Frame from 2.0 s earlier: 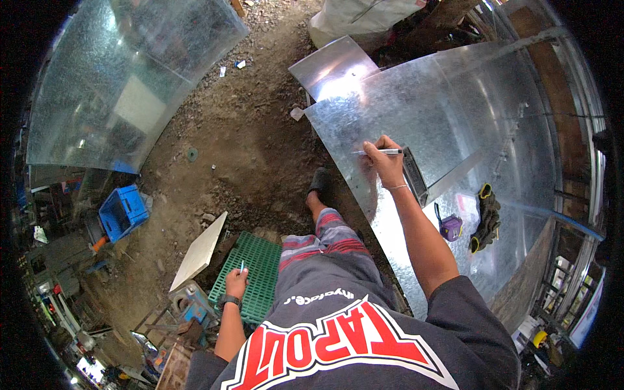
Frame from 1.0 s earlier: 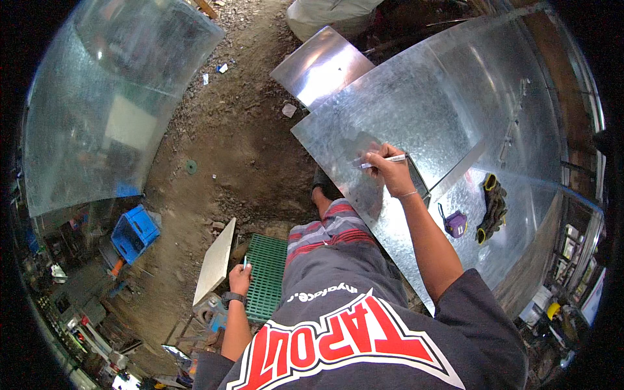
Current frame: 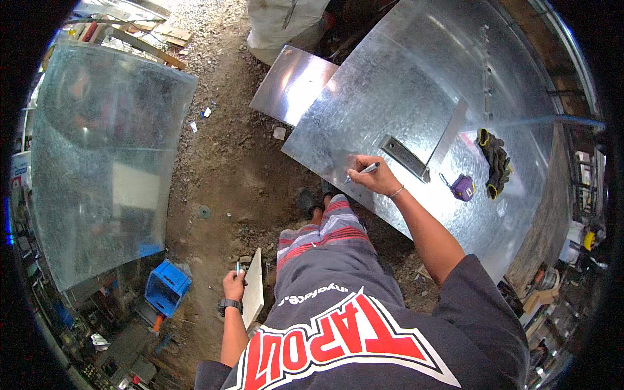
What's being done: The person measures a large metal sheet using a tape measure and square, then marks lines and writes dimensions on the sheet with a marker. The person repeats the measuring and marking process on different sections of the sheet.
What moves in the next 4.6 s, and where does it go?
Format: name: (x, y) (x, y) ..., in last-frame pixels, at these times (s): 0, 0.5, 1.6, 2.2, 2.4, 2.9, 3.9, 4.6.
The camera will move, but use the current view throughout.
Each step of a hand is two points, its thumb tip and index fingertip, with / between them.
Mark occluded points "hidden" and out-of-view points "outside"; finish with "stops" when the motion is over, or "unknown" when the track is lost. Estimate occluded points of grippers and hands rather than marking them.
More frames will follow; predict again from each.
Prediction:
white marker pen: (365, 171) (364, 162) (357, 151) (336, 146) (336, 146) (336, 144) (325, 131) (318, 134)
small light-blue pen-like tool: (238, 268) (237, 270) (242, 275) (260, 285) (266, 287) (273, 288) (278, 293) (278, 294)
left hand: (243, 270)/(243, 276) (241, 272)/(241, 279) (247, 276)/(248, 283) (265, 286)/(269, 293) (270, 287)/(274, 295) (277, 288)/(281, 299) (282, 293)/(288, 302) (282, 294)/(287, 302)
right hand: (350, 173)/(363, 175) (347, 165)/(360, 170) (338, 153)/(350, 159) (319, 150)/(331, 153) (318, 149)/(331, 153) (319, 148)/(332, 150) (308, 142)/(322, 142) (302, 140)/(316, 140)

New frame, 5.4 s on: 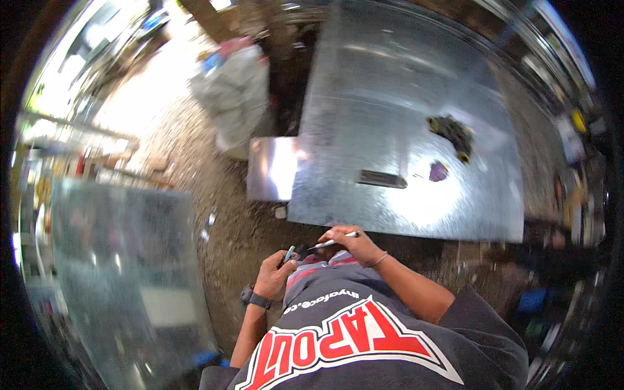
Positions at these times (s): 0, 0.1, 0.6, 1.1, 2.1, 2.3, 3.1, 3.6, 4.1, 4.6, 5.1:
white marker pen: (333, 241) (336, 250) (374, 290) (403, 295) (442, 272) (443, 261) (458, 207) (475, 186) (460, 148) (428, 140) (457, 188)
small light-blue pen-like tool: (289, 254) (291, 251) (333, 266) (363, 280) (418, 257) (421, 242) (454, 191) (400, 189) (387, 226) (384, 233) (393, 159)
pair of dark work gloves with yellow cuffs: (452, 135) (452, 135) (452, 135) (452, 135) (452, 135) (452, 135) (452, 135) (452, 135) (447, 129) (442, 130) (459, 162)
left hand: (293, 262)/(295, 258) (299, 260)/(302, 256) (335, 280)/(340, 276) (366, 292)/(369, 287) (429, 275)/(427, 271) (431, 260)/(429, 256) (461, 195)/(460, 205) (409, 190)/(407, 193) (394, 228)/(392, 232) (391, 234)/(388, 237) (401, 161)/(395, 156)
right hand: (330, 235)/(323, 243) (335, 243)/(325, 248) (374, 285)/(364, 282) (401, 291)/(391, 289) (449, 265)/(433, 257) (468, 251)/(453, 244) (458, 218)/(453, 220) (468, 186)/(468, 182) (457, 147)/(458, 145) (430, 145)/(428, 133) (463, 195)/(465, 173)

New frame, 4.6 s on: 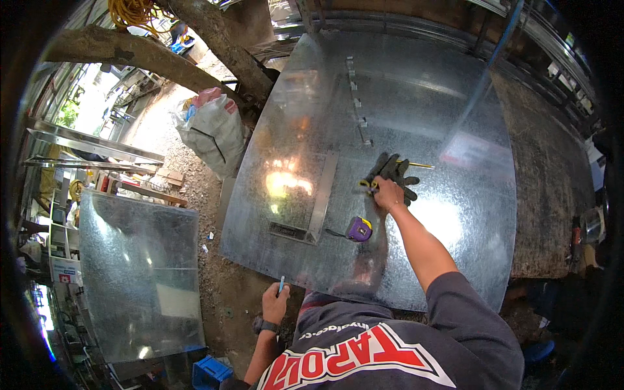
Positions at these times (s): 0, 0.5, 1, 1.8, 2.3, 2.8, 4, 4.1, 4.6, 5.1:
white marker pen: (375, 188) (391, 251) (379, 336) (426, 247) (445, 264) (422, 279) (426, 288) (425, 289) (427, 290) (439, 273)
small light-blue pen-like tool: (282, 285) (309, 215) (370, 148) (249, 192) (280, 253) (277, 239) (320, 249) (325, 252) (322, 267) (277, 238)
pair of dark work gloves with yellow cuffs: (391, 177) (402, 219) stops
long metal strip with notched bends: (356, 102) (356, 102) (354, 100) (322, 210) (388, 255) (376, 259) (366, 266) (364, 266) (356, 272) (345, 270)
left hand: (286, 288)/(287, 289) (316, 217)/(316, 211) (364, 149)/(367, 139) (253, 203)/(266, 205) (274, 234)/(281, 250) (284, 230)/(285, 242) (319, 258)/(319, 248) (321, 258)/(321, 249) (314, 266)/(316, 262) (282, 241)/(275, 242)
right hand: (377, 194)/(377, 180) (399, 260)/(404, 234) (375, 331)/(385, 328) (417, 242)/(415, 231) (456, 251)/(449, 242) (425, 267)/(422, 263) (419, 291)/(421, 292) (418, 290)/(419, 292) (421, 292)/(423, 294) (429, 272)/(431, 277)

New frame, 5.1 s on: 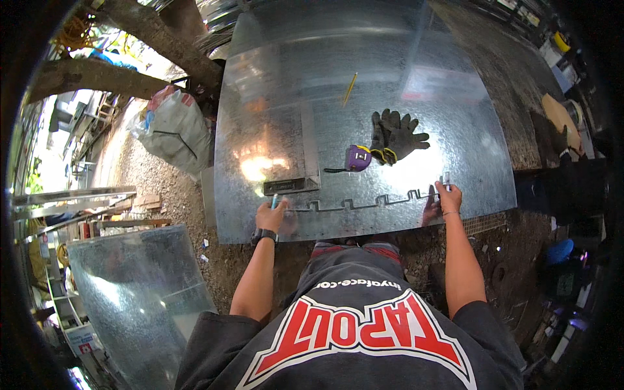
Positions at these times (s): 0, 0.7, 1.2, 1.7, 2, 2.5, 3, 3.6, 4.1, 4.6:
white marker pen: (448, 182) (453, 194) (454, 189) (455, 194) (456, 197) (377, 200) (283, 245) (310, 252) (320, 257) hidden
small light-blue pen-like tool: (275, 201) (266, 211) (262, 206) (265, 205) (267, 206) (320, 198) (267, 215) (305, 218) (329, 226) (257, 212)
purple and yellow tape measure: (358, 158) (358, 158) (358, 158) (358, 158) (358, 158) (358, 158) (357, 158) (334, 223) (356, 241) (460, 213)
left hand: (281, 201)/(274, 207) (276, 207)/(270, 207) (271, 205)/(272, 210) (272, 205)/(272, 211) (272, 204)/(273, 210) (327, 198)/(325, 199) (275, 206)/(278, 212) (314, 221)/(314, 218) (338, 238)/(337, 237) (265, 207)/(265, 210)
right hand: (437, 185)/(441, 189) (445, 192)/(446, 192) (445, 190)/(443, 195) (447, 191)/(445, 194) (452, 192)/(448, 195) (376, 215)/(375, 196) (359, 161)/(371, 157) (340, 229)/(340, 209) (349, 255)/(347, 227) (458, 224)/(449, 208)

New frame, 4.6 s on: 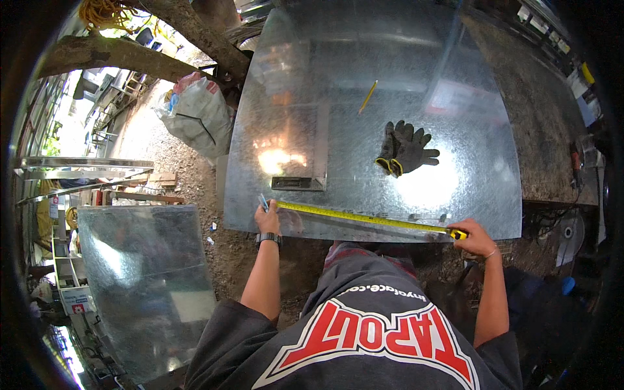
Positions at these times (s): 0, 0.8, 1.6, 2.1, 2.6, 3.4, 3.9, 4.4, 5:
purple and yellow tape measure: (458, 234) (458, 223) (460, 214) (459, 212) (460, 216) (458, 216) (456, 216) (460, 222) (464, 237)
long metal strip with notched bends: (363, 214) (363, 214) (382, 203) (380, 203) (376, 210) (379, 215) stops
right hand: (456, 244)/(450, 227) (456, 231)/(450, 209) (461, 224)/(455, 194) (462, 222)/(453, 189) (460, 225)/(448, 208) (460, 226)/(448, 214) (460, 227)/(447, 215) (463, 230)/(449, 216) (463, 247)/(456, 234)

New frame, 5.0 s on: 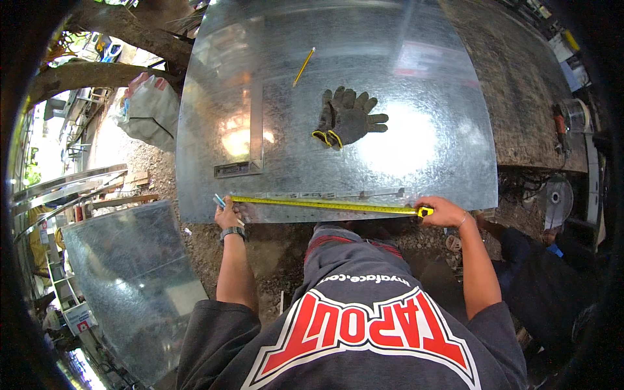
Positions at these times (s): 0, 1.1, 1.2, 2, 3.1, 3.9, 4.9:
purple and yellow tape measure: (424, 212) (417, 193) stops
right hand: (424, 222)/(416, 207) (417, 202)/(408, 192) stops

